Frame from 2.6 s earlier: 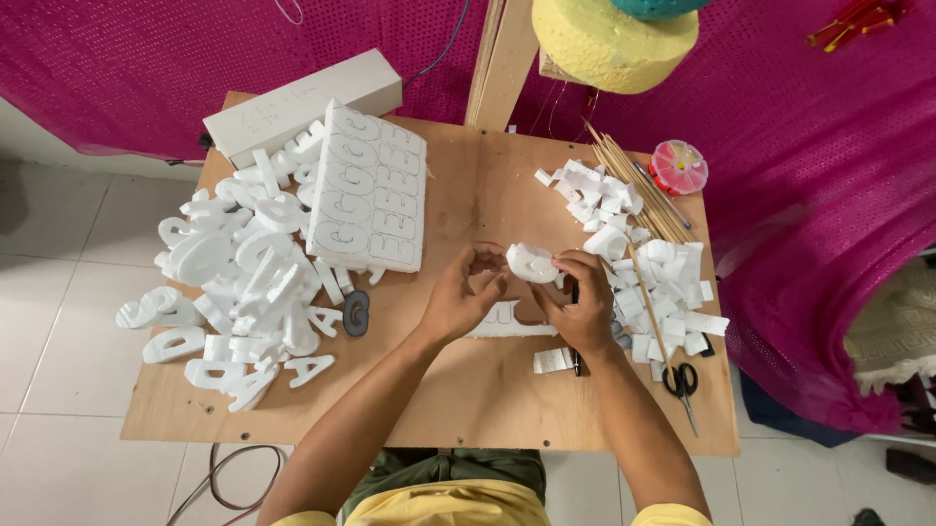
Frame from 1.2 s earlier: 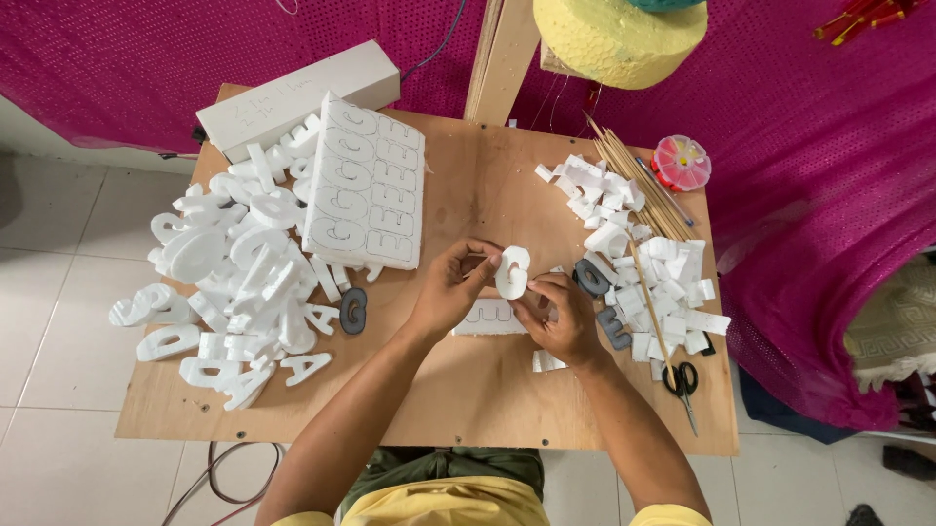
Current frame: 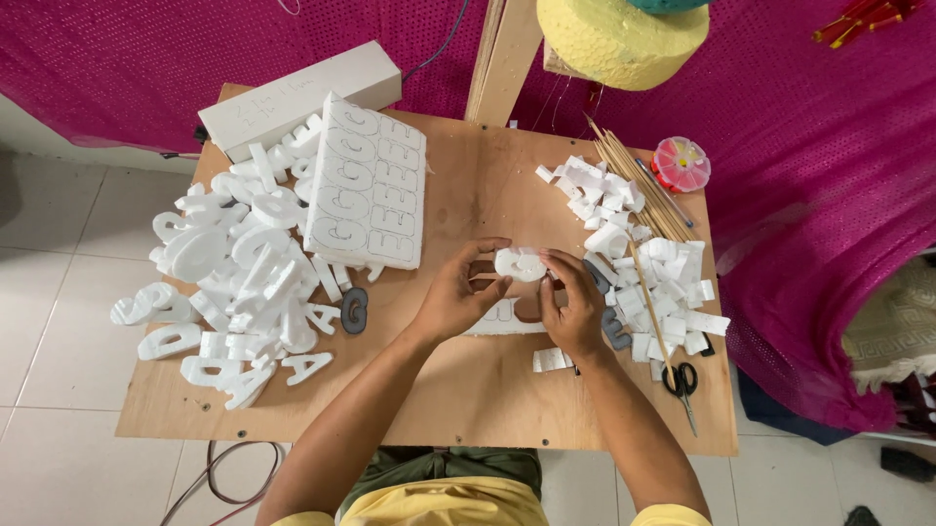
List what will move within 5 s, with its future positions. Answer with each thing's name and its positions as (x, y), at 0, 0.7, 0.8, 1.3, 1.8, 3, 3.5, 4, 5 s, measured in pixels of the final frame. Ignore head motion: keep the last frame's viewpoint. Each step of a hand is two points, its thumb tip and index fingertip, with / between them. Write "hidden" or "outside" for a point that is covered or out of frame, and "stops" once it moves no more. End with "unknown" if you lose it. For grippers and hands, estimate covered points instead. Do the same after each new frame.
white foam letter G: (519, 264) (441, 303) (422, 344) (322, 335) (466, 278) (475, 255) stops
wooden skewer: (651, 310) (651, 310) (651, 310) (651, 310) (651, 310) (647, 279) (510, 326) (425, 300) (438, 313)
left hand: (511, 286)/(509, 249) (430, 321)/(425, 288) (409, 351)/(408, 325) (301, 358)/(290, 325) (454, 285)/(450, 255) (469, 283)/(471, 259) (492, 337)/(504, 316) (377, 362)/(388, 339) (445, 417)/(448, 345)
right hand: (545, 273)/(541, 254) (576, 258)/(573, 253) (566, 284)/(569, 273) (558, 390)/(557, 368) (555, 379)/(547, 368) (658, 316)/(663, 306) (531, 321)/(526, 324) (505, 350)/(515, 283) (483, 295)/(475, 249)

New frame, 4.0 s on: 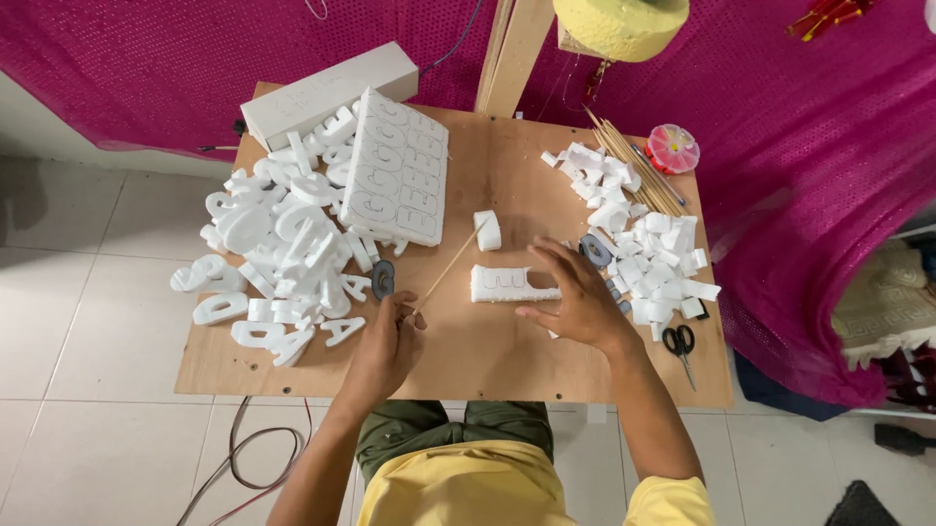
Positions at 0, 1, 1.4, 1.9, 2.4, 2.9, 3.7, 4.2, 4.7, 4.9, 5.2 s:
white foam letter G: (487, 229) (488, 233) (544, 219) (527, 181) (520, 175) (506, 176) (502, 176) stops
wooden skewer: (449, 266) (461, 279) (471, 239) (481, 212) (488, 207) stops
left hand: (407, 322)/(416, 301) (469, 373)/(469, 309) (480, 312)/(476, 261) (486, 289)/(487, 242) (485, 297)/(488, 249) stops
right hand: (521, 313)/(529, 251) (498, 268)/(490, 225) (539, 242)/(546, 212) (522, 200)/(528, 168) (531, 176)/(526, 160) (515, 179)/(514, 162) (510, 180)/(508, 164) (511, 181)/(509, 165) (511, 184)/(510, 168) stops

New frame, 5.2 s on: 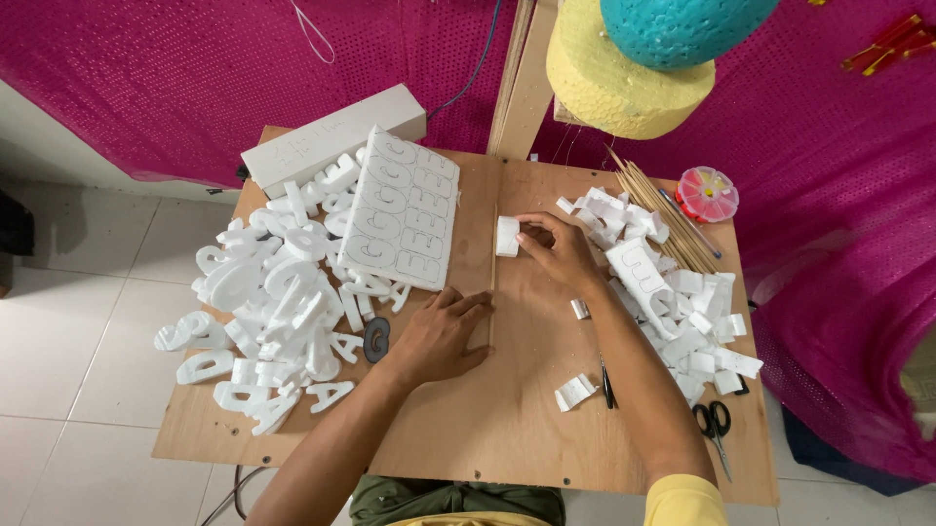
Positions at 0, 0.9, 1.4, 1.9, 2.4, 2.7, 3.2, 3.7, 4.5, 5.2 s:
white foam letter G: (507, 237) (508, 243) (507, 246) (506, 248) (507, 251) (507, 253) (507, 257) (507, 258) (510, 263) (511, 266)
wooden skewer: (494, 267) (489, 271) (488, 273) (489, 272) (489, 272) (489, 273) (489, 274) (490, 273) (491, 277) (494, 289)
right hand: (519, 241)/(518, 223) (518, 247)/(518, 229) (517, 251)/(518, 232) (519, 254)/(518, 235) (518, 256)/(518, 237) (518, 259)/(518, 237) (519, 264)/(518, 240) (518, 267)/(518, 243) (520, 272)/(518, 250) (519, 278)/(520, 255)

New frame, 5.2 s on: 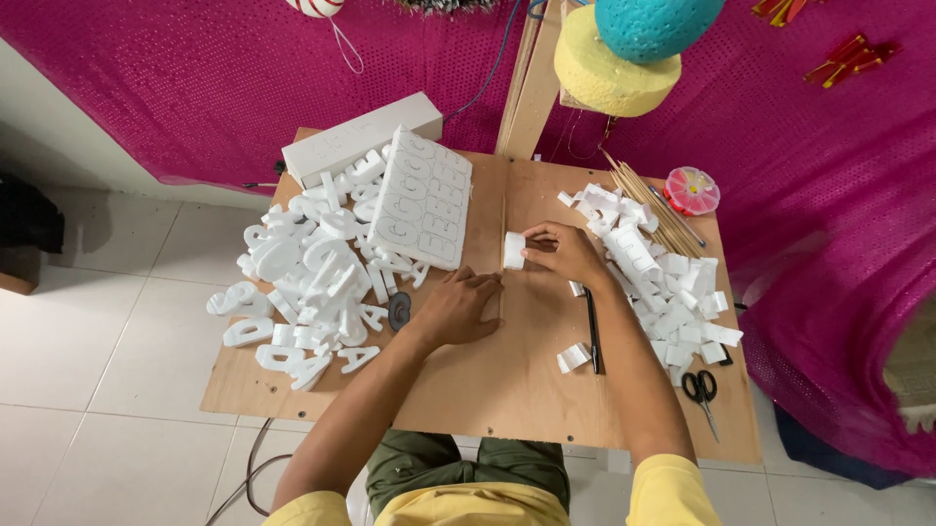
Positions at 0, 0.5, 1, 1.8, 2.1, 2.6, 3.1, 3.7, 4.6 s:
white foam letter G: (513, 250) (512, 254) (515, 268) (511, 272) (487, 261) (344, 201) (343, 186) stops
wooden skewer: (502, 256) (500, 259) (495, 260) (495, 262) (495, 262) (495, 262) (499, 269) (499, 270) (468, 326)
foam sheet with drawn G and E letters: (421, 200) (421, 200) (421, 200) (421, 200) (421, 200) (421, 200) (421, 199) (422, 187) (371, 208)
left hand: (493, 324)/(497, 291) (493, 327)/(498, 292) (493, 322)/(491, 286) (514, 301)/(498, 267) (487, 285)/(480, 254) (346, 212)/(313, 186) (446, 276)/(417, 207) (427, 256)/(425, 215) (391, 288)/(365, 247)
right hand: (522, 257)/(522, 237) (522, 261)/(521, 241) (520, 277)/(521, 253) (514, 292)/(528, 266) (531, 284)/(528, 258) (504, 290)/(506, 275) (488, 323)/(485, 297) (491, 310)/(492, 297) (498, 379)/(493, 370)

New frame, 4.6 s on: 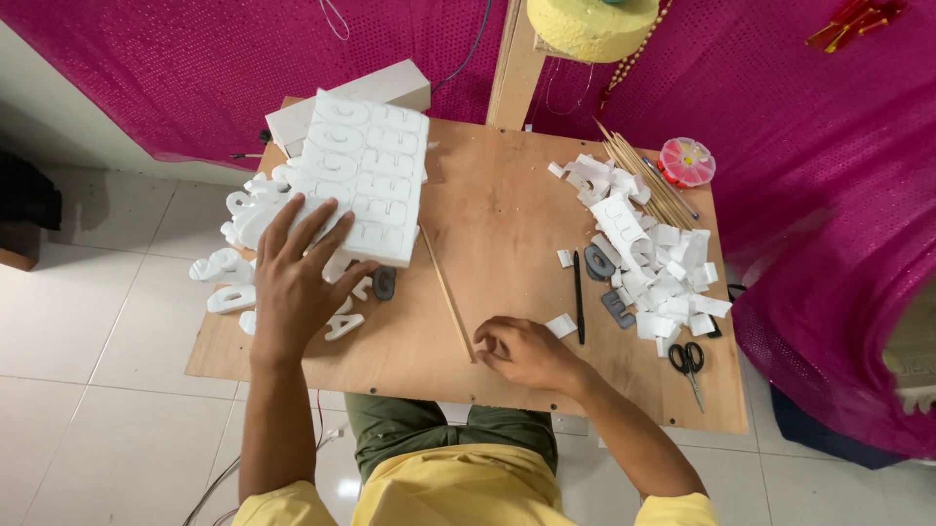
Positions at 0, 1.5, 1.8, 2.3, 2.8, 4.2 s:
foam sheet with drawn G and E letters: (360, 178) (510, 285) (506, 277) (511, 260) (511, 262) (529, 259)
left hand: (378, 259)/(351, 216) (457, 323)/(481, 297) (454, 302)/(472, 277) (443, 276)/(465, 240) (440, 272)/(460, 237) (471, 283)/(476, 251)
right hand: (485, 354)/(480, 345) (539, 276)/(542, 256) (524, 266)/(536, 244) (583, 236)/(566, 245) (548, 259)/(555, 262) (496, 266)/(511, 233)

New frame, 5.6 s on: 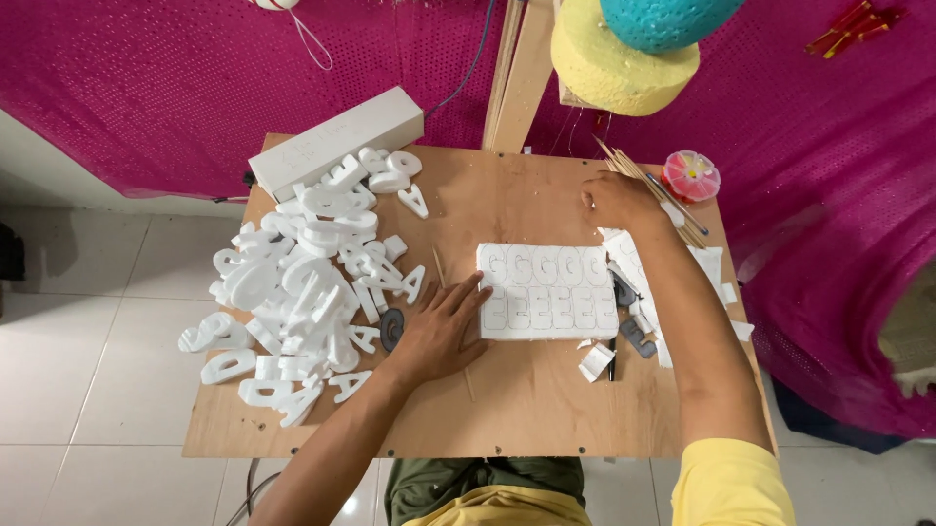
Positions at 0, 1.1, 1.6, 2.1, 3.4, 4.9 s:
foam sheet with drawn G and E letters: (546, 292) (547, 294) (549, 285) (549, 282) (551, 275) (551, 270)
right hand: (590, 212)/(595, 211) (530, 303)/(550, 261) (533, 295)/(549, 253) (534, 293)/(549, 251) (534, 285)/(550, 243) (534, 281)/(550, 240)

